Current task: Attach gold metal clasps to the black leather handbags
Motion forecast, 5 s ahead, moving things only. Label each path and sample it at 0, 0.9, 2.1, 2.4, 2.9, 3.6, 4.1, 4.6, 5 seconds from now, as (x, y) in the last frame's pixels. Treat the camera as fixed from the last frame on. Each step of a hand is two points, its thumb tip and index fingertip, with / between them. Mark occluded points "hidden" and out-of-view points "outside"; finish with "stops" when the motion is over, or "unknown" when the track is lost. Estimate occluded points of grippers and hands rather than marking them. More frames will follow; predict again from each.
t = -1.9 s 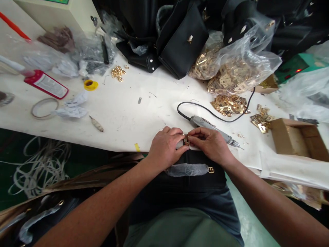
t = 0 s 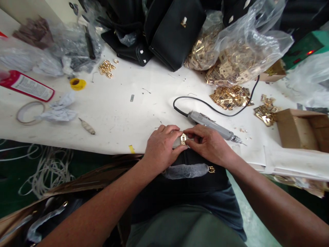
left hand: (186, 145)/(183, 135) (185, 146)/(183, 135) (185, 144)/(184, 142) (185, 144)/(185, 142) (184, 144)/(185, 142) (183, 144)/(185, 142) (184, 145)/(185, 140) (184, 145)/(185, 143) (184, 142)/(184, 139)

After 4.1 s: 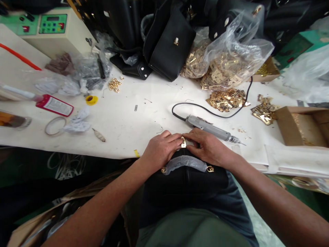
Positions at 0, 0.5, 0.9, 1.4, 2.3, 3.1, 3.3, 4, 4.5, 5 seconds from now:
gray corded electric screwdriver: (211, 129) (211, 129) (211, 129) (211, 129) (207, 126) (217, 114) (306, 94) (303, 102) (297, 102) (295, 98)
left hand: (183, 147)/(185, 143) (183, 147)/(184, 145) (184, 145)/(184, 142) (183, 144)/(183, 138) (183, 144)/(185, 140) (183, 144)/(185, 139) (183, 144)/(184, 139) (184, 142)/(183, 137) (183, 142)/(182, 137) (183, 144)/(185, 136)
right hand: (188, 146)/(179, 140) (188, 146)/(180, 141) (188, 145)/(183, 141) (188, 144)/(182, 140) (229, 137)/(225, 133) (223, 122)/(226, 126) outside/(300, 103) (283, 97)/(279, 105) (277, 99)/(274, 106) (281, 87)/(271, 102)

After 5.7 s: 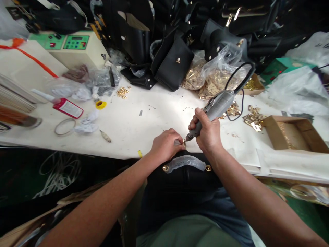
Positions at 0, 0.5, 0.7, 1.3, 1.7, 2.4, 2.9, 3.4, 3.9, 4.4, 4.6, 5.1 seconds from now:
gray corded electric screwdriver: (212, 113) (209, 113) (211, 113) (211, 114) (211, 115) (212, 115) (212, 115) (212, 116) (212, 111) (206, 111) (205, 112) (195, 114)
right hand: (196, 108)/(197, 117) (193, 110)/(193, 117) (194, 110)/(194, 118) (195, 110)/(195, 119) (195, 111)/(196, 120) (196, 111)/(196, 122) (196, 112)/(196, 123) (195, 112)/(195, 124) (193, 109)/(194, 118) (188, 112)/(190, 123) (186, 114)/(188, 122) (175, 123)/(180, 129)

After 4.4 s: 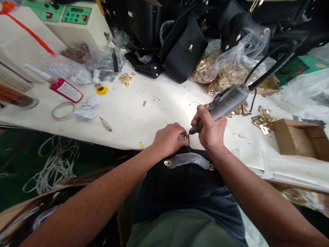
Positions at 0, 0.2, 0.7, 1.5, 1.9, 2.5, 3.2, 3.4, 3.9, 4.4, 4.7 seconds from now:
black leather handbag with plastic-wrapped handle: (188, 170) (188, 170) (189, 171) (189, 171) (188, 173) (182, 156) (187, 170) stops
small gold metal clasp: (187, 138) (186, 137) (186, 138) (186, 138) (187, 141) (183, 144) (187, 139) stops
gray corded electric screwdriver: (220, 107) (219, 107) (207, 109) (219, 111) (204, 114) (200, 120) stops
left hand: (188, 144)/(186, 137) (188, 144)/(186, 137) (188, 144)/(186, 135) (188, 144)/(187, 138) (187, 143)/(186, 137) (181, 148)/(181, 143) (186, 143)/(186, 135) (186, 143)/(186, 135) (187, 143)/(186, 136) (189, 142)/(187, 144) (188, 143)/(188, 145)
right hand: (199, 106)/(199, 118) (197, 107)/(197, 117) (183, 117)/(188, 124) (191, 114)/(195, 124) (194, 119)/(197, 113) (186, 150)/(185, 145) (194, 142)/(189, 136) (193, 142)/(188, 136) (191, 137)/(188, 137) stops

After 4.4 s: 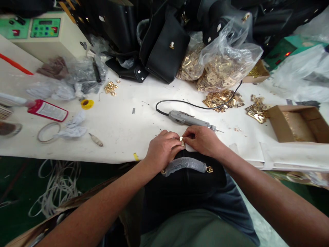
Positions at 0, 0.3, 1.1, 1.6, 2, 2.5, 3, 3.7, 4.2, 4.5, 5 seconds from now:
gray corded electric screwdriver: (191, 121) (191, 121) (191, 121) (191, 121) (191, 121) (223, 102) (199, 110) (199, 112) stops
left hand: (184, 146)/(183, 147) (183, 147)/(184, 148) (177, 155)/(186, 151) (176, 155)/(187, 150) (177, 154)/(185, 148) stops
right hand: (185, 138)/(184, 140) (185, 137)/(185, 139) (184, 138)/(185, 140) (186, 136)/(184, 139) (189, 125)/(190, 117) (198, 107)/(197, 106) (173, 118)/(181, 122) (174, 118)/(181, 125) (176, 120)/(182, 129) stops

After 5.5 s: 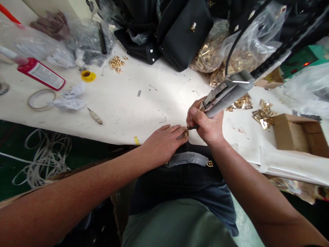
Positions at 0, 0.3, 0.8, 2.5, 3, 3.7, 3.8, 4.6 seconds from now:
gray corded electric screwdriver: (218, 99) (222, 101) (222, 102) hidden (204, 109) (204, 116) stops
left hand: (179, 145)/(189, 138) (180, 146)/(190, 139) (180, 145)/(189, 139) (180, 146)/(190, 139) (181, 142)/(188, 139) (186, 136)/(187, 134) (185, 136)/(186, 129) (184, 136)/(186, 128)

